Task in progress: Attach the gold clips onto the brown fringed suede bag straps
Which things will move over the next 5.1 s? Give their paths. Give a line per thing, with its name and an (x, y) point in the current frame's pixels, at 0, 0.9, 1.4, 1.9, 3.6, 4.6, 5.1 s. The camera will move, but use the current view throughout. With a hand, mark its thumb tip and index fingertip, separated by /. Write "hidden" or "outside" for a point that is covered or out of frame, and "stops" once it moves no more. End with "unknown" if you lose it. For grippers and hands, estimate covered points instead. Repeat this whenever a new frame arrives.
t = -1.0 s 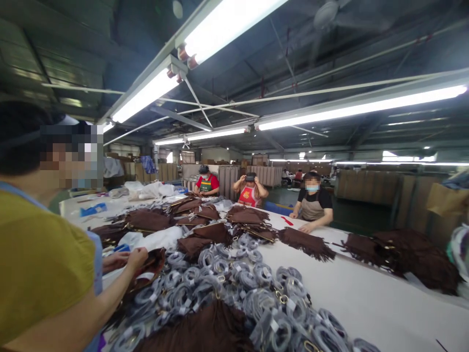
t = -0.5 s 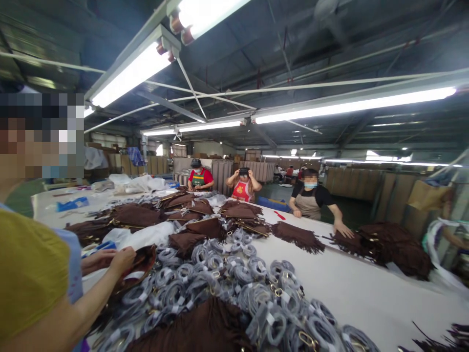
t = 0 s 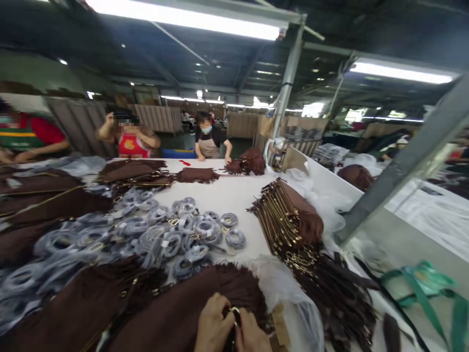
brown strap with gold clip: (235, 319) (247, 318) (251, 313) (251, 320) (234, 303) (234, 303) (249, 301)
brown strap with gold clip: hidden hidden hidden (304, 277) (281, 287) hidden hidden
left hand: (230, 315)/(234, 317) (234, 306)/(232, 312) (233, 306)/(232, 315) (236, 320)/(240, 316) (282, 276)/(279, 279) unknown
right hand: (240, 323)/(237, 312) (279, 323)/(277, 320) (308, 280)/(304, 278) (305, 280)/(303, 275) unknown

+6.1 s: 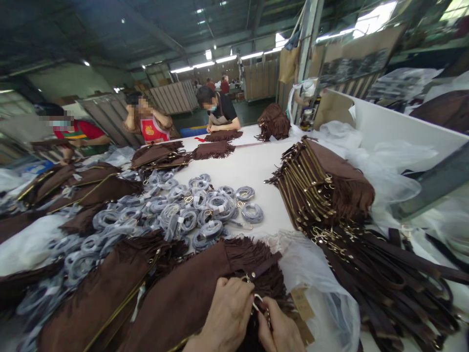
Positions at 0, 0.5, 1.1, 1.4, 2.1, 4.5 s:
brown strap with gold clip: (260, 269) (257, 269) (234, 267) (234, 267) (234, 267) hidden
brown strap with gold clip: (262, 311) (259, 308) (250, 300) (240, 296) (234, 288) (238, 255)
left hand: (248, 295)/(257, 297) (247, 297)/(252, 302) (230, 308)/(231, 290) (230, 307)/(236, 295) (227, 294)/(231, 293) unknown
right hand: (264, 314)/(258, 305) (265, 312)/(258, 303) (255, 306)/(247, 301) (250, 299)/(241, 296) (243, 288)/(238, 291) (337, 277)/(334, 267)

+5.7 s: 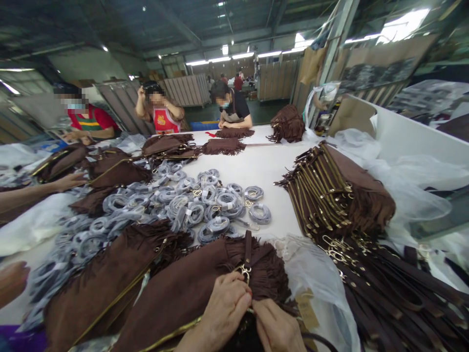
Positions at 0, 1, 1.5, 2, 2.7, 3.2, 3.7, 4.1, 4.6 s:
brown strap with gold clip: (248, 255) (248, 255) (248, 255) (248, 255) (248, 255) (234, 247) (243, 247) stops
brown strap with gold clip: (254, 312) (279, 316) (260, 303) (252, 297) (257, 297) (248, 250) stops
left hand: (245, 294)/(252, 300) (249, 331)/(253, 300) (248, 306)/(250, 294) (246, 301)/(253, 294) (239, 321)/(234, 281) (250, 301)/(248, 282) (244, 296)/(249, 290) (249, 287)/(251, 285) (248, 290)/(251, 282)
right hand: (261, 314)/(248, 309) (280, 314)/(274, 314) (265, 306)/(259, 299) (259, 300)/(252, 292) (260, 296)/(257, 291) (269, 252)/(263, 251) (269, 273)/(256, 259) (360, 288)/(350, 277) (343, 266)/(337, 265)

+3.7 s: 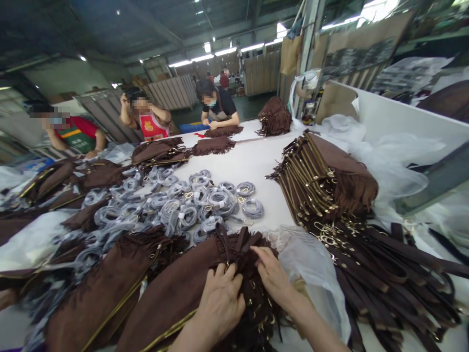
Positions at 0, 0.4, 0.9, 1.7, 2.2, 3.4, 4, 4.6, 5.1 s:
brown strap with gold clip: hidden hidden (333, 249) (269, 283) (262, 294) (274, 289) (267, 289) (254, 278) (262, 276)
left hand: (239, 291)/(244, 284) (243, 282)/(246, 279) (243, 285)/(247, 276) (245, 281)/(248, 284) (244, 278)/(247, 287) (252, 297)/(247, 289) (248, 291)/(246, 290) (242, 281)/(242, 290) (246, 296)/(247, 282)
right hand: (262, 265)/(249, 253) (348, 268)/(339, 259) (334, 249)/(329, 249) (267, 283)/(262, 294) (258, 293)/(258, 311) (275, 290)/(270, 291) (269, 291)/(264, 289) (260, 283)/(253, 280) (263, 279)/(262, 275)

